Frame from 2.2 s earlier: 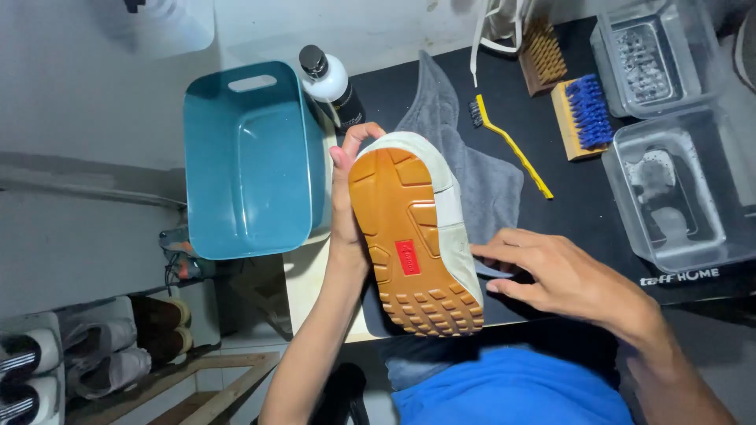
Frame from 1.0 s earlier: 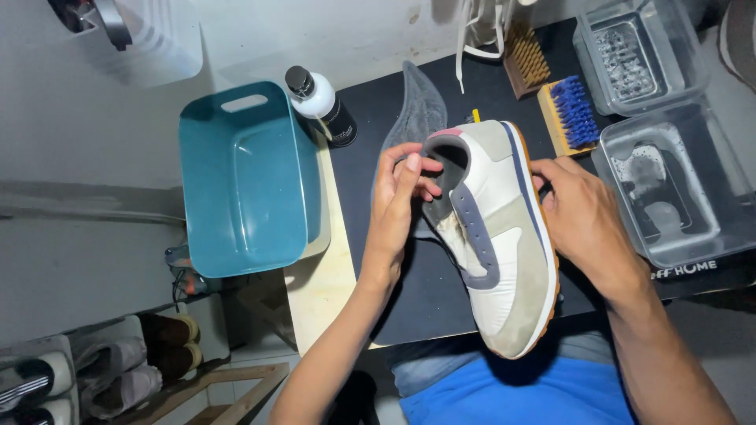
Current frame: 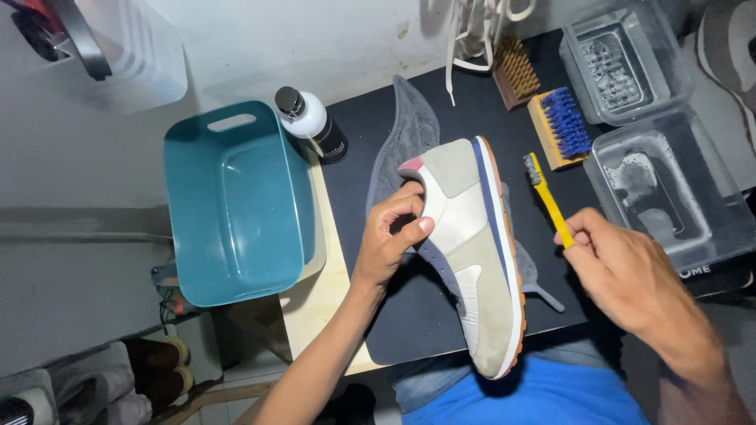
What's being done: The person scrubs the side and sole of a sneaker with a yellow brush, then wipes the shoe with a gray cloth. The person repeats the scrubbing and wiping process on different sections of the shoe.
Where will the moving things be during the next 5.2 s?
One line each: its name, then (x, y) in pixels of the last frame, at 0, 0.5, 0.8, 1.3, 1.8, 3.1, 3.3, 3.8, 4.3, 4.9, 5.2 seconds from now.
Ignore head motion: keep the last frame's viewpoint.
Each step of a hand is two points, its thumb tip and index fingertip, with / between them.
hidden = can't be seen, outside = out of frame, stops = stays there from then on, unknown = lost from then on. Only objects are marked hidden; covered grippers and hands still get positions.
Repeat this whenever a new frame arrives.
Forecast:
white and beige sneaker: (472, 250) (443, 257) (431, 261) (438, 258) (493, 250) (486, 254) (478, 262) (465, 259) stops
yellow brush: (554, 210) (601, 204) (628, 205) (737, 211) (737, 207) (742, 234) (732, 234) (622, 242) (545, 274) (567, 212) (559, 233)
left hand: (430, 219)/(408, 233) (378, 201)/(406, 175) (346, 193)/(390, 179) (379, 207)/(385, 190) (464, 171)/(434, 212) (441, 236)/(479, 180) (433, 233)/(479, 193) (428, 223)/(480, 194) (445, 229)/(480, 195) (440, 227)/(480, 191) (439, 226)/(479, 193)
right hand: (573, 246)/(565, 246) (596, 223)/(592, 247) (645, 223)/(611, 218) (730, 225)/(721, 203) (722, 223)/(711, 198) (752, 258)/(741, 247) (739, 258)/(745, 210) (654, 261)/(632, 233) (600, 294)/(559, 262) (605, 224)/(583, 198) (604, 246)/(574, 220)

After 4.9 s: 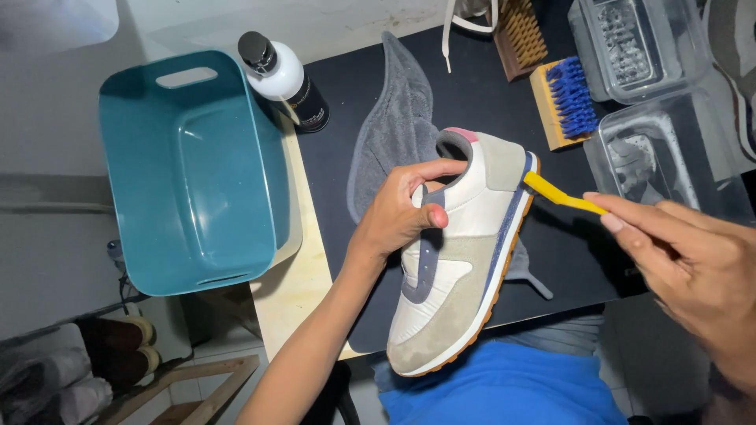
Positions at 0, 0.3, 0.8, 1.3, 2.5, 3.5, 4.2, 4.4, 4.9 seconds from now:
yellow brush: (588, 207) (577, 229) (594, 186) (587, 195) (571, 234) (545, 298) (573, 225) (551, 304) (567, 259)
left hand: (440, 218)/(478, 175) (438, 217)/(477, 176) (438, 217)/(479, 177) (434, 215)/(480, 179) (432, 218)/(475, 178) stops
right hand: (613, 217)/(592, 187) (610, 241)/(580, 212) (615, 194)/(599, 166) (606, 205)/(590, 175) (599, 250)/(579, 213) (585, 314)/(544, 279) (598, 234)/(578, 205) (580, 314)/(544, 279) (597, 274)/(561, 245)

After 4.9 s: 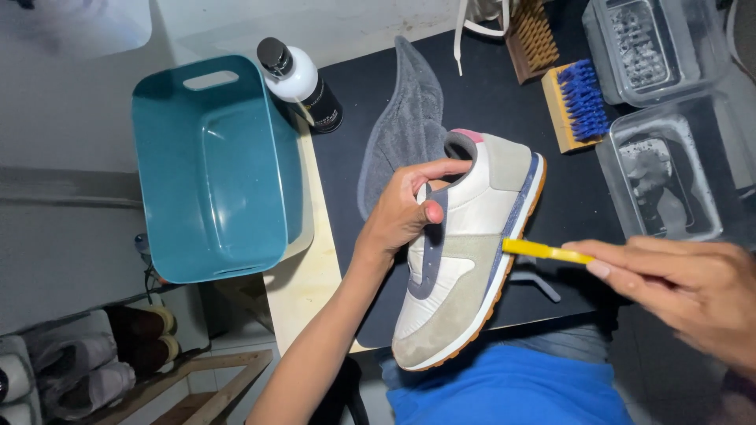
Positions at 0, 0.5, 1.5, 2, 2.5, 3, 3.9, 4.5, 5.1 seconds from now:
yellow brush: (574, 256) (584, 217) (601, 178) (582, 217) (555, 283) (576, 226) (567, 219) (544, 249) (596, 142)
right hand: (605, 272)/(569, 242) (607, 227)/(583, 206) (619, 190)/(605, 161) (603, 227)/(583, 199) (591, 296)/(560, 272) (569, 221)/(590, 221) (525, 224)/(564, 229) (507, 258)/(543, 255) (556, 153)/(594, 138)

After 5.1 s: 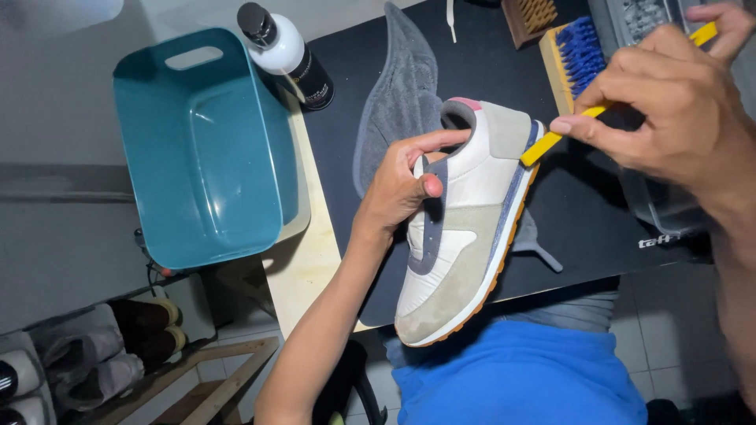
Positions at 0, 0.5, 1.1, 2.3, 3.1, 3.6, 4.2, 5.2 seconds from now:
yellow brush: (597, 110) (583, 129) (577, 168) (563, 207) (545, 226) (557, 208) (590, 150) (583, 148)
right hand: (555, 124)/(595, 105) (537, 142)/(569, 135) (532, 175)/(566, 177) (524, 217)/(554, 224) (511, 241)/(539, 241) (519, 221)/(552, 224) (544, 157)/(579, 162) (547, 174)/(572, 168)

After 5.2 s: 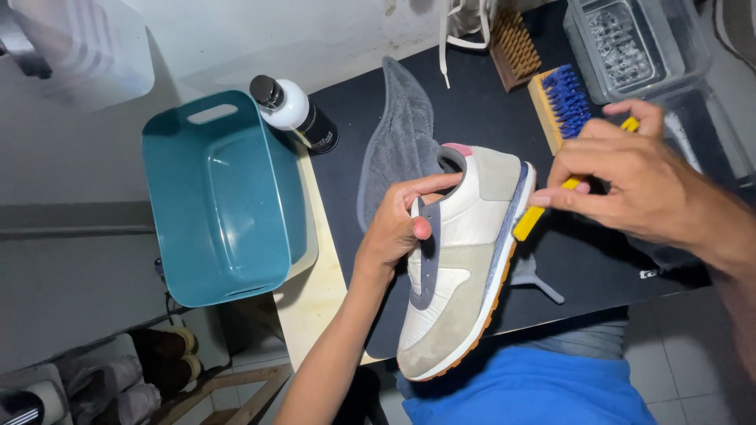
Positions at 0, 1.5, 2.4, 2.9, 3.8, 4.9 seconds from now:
yellow brush: (572, 183) (565, 171) (543, 212) (564, 195) (601, 157) (549, 230)
right hand: (539, 207)/(563, 202) (538, 195)/(548, 188) (513, 234)/(531, 231) (527, 209)/(545, 207) (561, 154)/(588, 157) (516, 247)/(524, 244)

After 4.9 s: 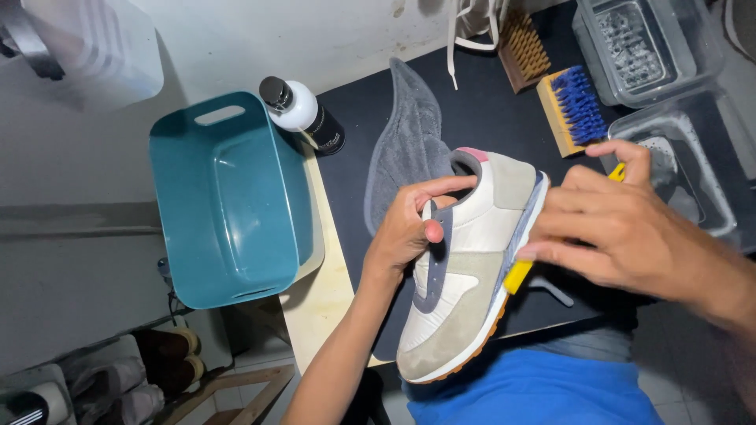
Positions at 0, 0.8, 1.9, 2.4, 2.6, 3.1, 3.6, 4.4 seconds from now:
white and beige sneaker: (468, 263) (466, 263) (473, 247) stops
yellow brush: (558, 233) (528, 292) (553, 256) (537, 263) (555, 203) (563, 200) (552, 249) (552, 211)
left hand: (430, 228)/(480, 185) (426, 228)/(477, 181) (426, 219)/(454, 154) stops
right hand: (525, 250)/(533, 247) (494, 309)/(505, 305) (508, 280)/(533, 274) (501, 300)/(526, 297) (517, 221)/(544, 211) (526, 210)/(556, 210) (521, 277)/(541, 273) (519, 233)/(536, 228)

